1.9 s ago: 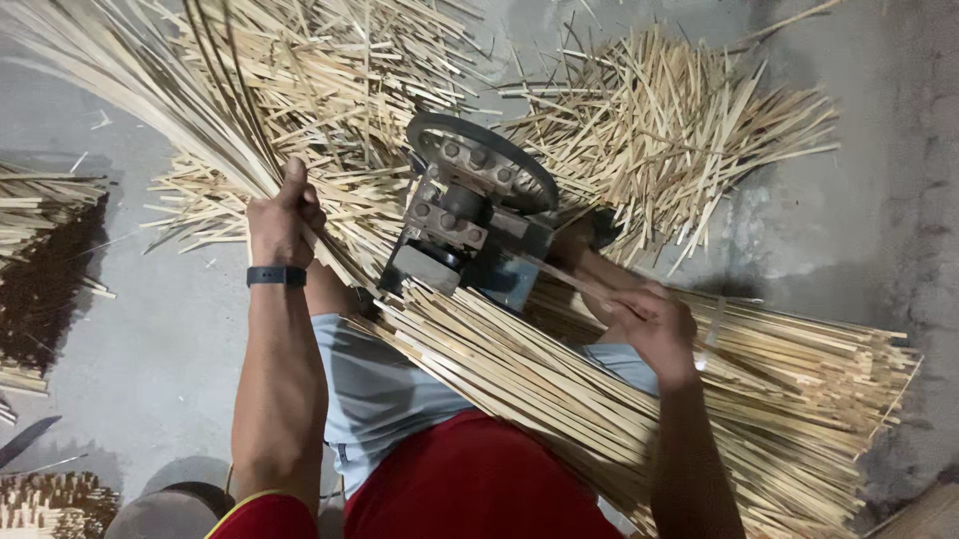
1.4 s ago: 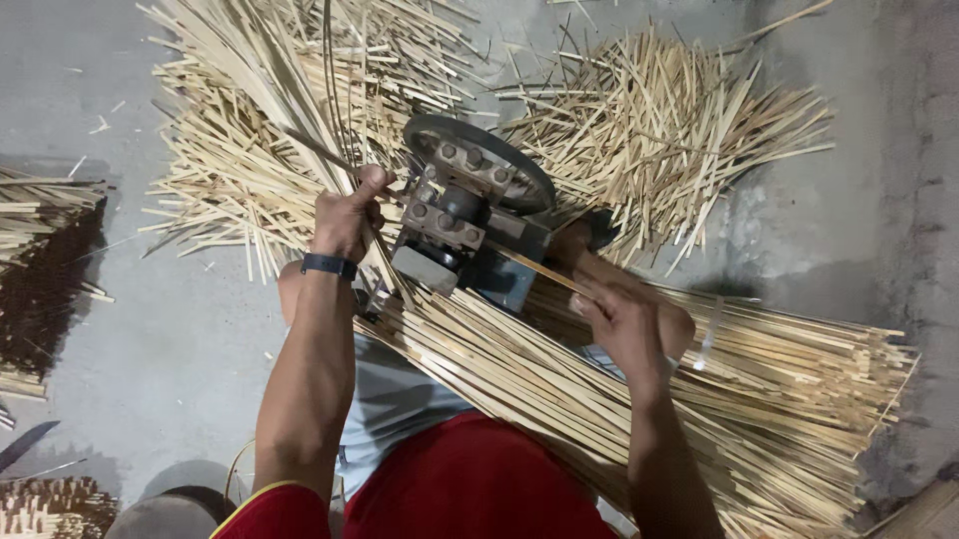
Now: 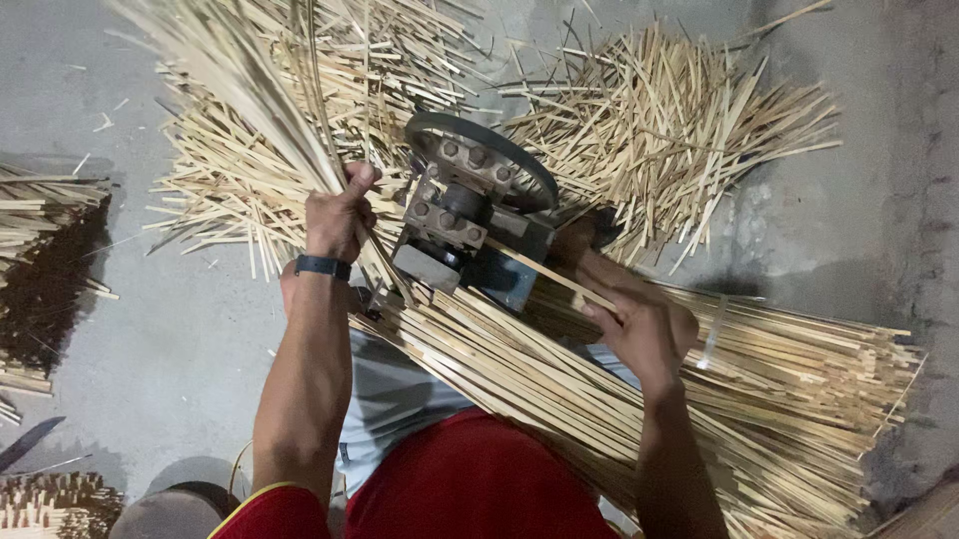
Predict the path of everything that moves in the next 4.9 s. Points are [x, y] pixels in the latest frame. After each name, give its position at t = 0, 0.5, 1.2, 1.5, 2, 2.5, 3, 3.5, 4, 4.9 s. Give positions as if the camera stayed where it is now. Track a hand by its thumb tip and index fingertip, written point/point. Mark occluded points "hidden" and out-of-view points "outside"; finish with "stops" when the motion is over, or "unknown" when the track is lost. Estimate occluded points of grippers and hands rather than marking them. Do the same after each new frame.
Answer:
bunch of thin split bamboo strips: [288, 120] [272, 127] [292, 127] [300, 122] [221, 128] [278, 121] [236, 121] [167, 132] [289, 127] [560, 155]
single bamboo strip: hidden [561, 320] [557, 274] hidden hidden hidden hidden hidden hidden hidden
single bamboo strip: hidden hidden hidden hidden hidden hidden hidden [591, 288] [518, 255] hidden
left hand: [370, 168]/[370, 176] [339, 155]/[354, 170] [375, 174]/[375, 181] [370, 159]/[383, 176] [291, 145]/[308, 163] [349, 154]/[364, 172] [310, 135]/[325, 144] [246, 140]/[261, 154] [363, 164]/[370, 180] [534, 298]/[530, 285]
right hand: [594, 314]/[597, 291] [591, 341]/[595, 326] [556, 285]/[570, 262] [571, 340]/[570, 332] [602, 303]/[596, 297] [570, 328]/[571, 317] [586, 343]/[584, 335] [616, 309]/[623, 298] [579, 298]/[581, 279] [561, 276]/[569, 264]

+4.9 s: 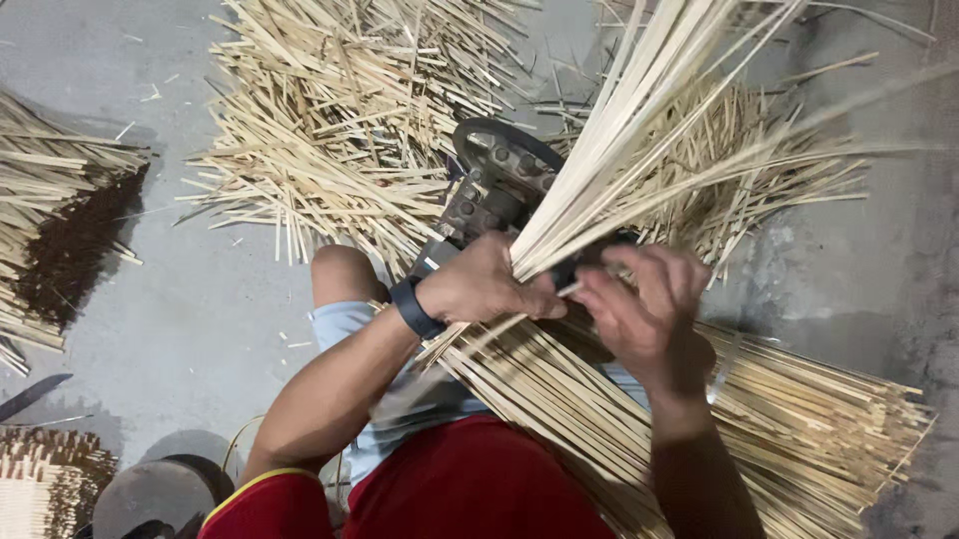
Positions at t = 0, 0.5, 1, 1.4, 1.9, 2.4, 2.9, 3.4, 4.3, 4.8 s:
bunch of thin split bamboo strips: [599, 172] [277, 96] [354, 118] [239, 99] [321, 118] [351, 121] [284, 105] [323, 71] [235, 86] [258, 113]
single bamboo strip: hidden hidden hidden [585, 333] [608, 314] hidden hidden hidden hidden hidden
single bamboo strip: hidden hidden hidden hidden [584, 334] [560, 277] hidden hidden hidden hidden
single bamboo strip: hidden hidden hidden hidden hidden hidden hidden hidden [525, 278] [598, 284]
left hand: [557, 308]/[554, 295] [355, 122]/[351, 128] [412, 152]/[417, 170] [291, 99]/[312, 120] [383, 162]/[381, 172] [420, 173]/[417, 176] [365, 132]/[368, 140] [369, 76]/[374, 80] [256, 63]/[283, 83] [322, 131]/[341, 135]
right hand: [585, 290]/[594, 279] [629, 326]/[633, 320] [579, 342]/[582, 338] [609, 359]/[609, 348] [620, 319]/[616, 311] [591, 301]/[595, 285] [614, 352]/[610, 344] [599, 359]/[604, 343] [591, 315]/[581, 303] [669, 339]/[669, 352]

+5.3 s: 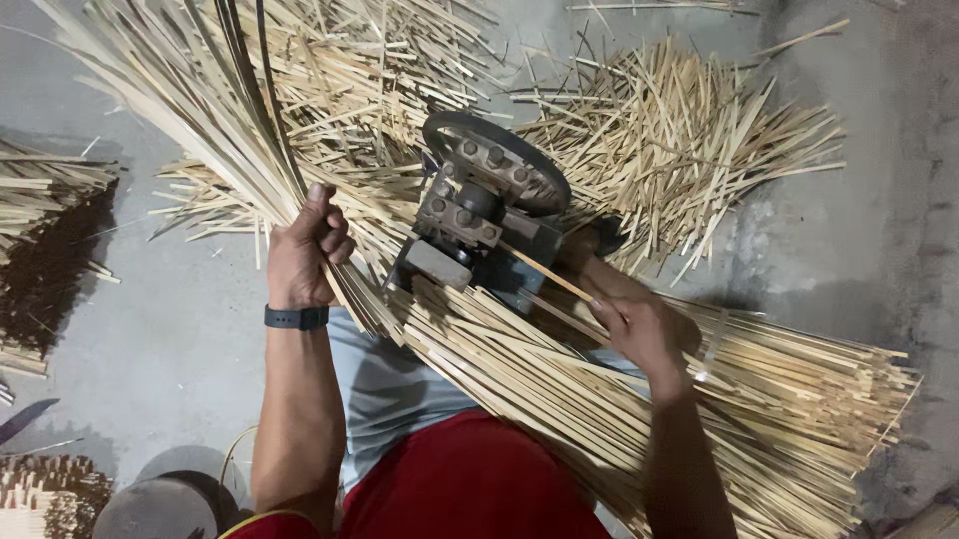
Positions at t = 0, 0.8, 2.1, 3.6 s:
bunch of thin split bamboo strips: [247, 157] [231, 166] [231, 120] [305, 115]
left hand: [314, 188]/[330, 192] [317, 206]/[315, 191] [295, 129]/[312, 144] [378, 162]/[374, 162]
right hand: [592, 300]/[596, 293] [598, 334]/[593, 328] [604, 317]/[612, 307] [591, 296]/[589, 285]

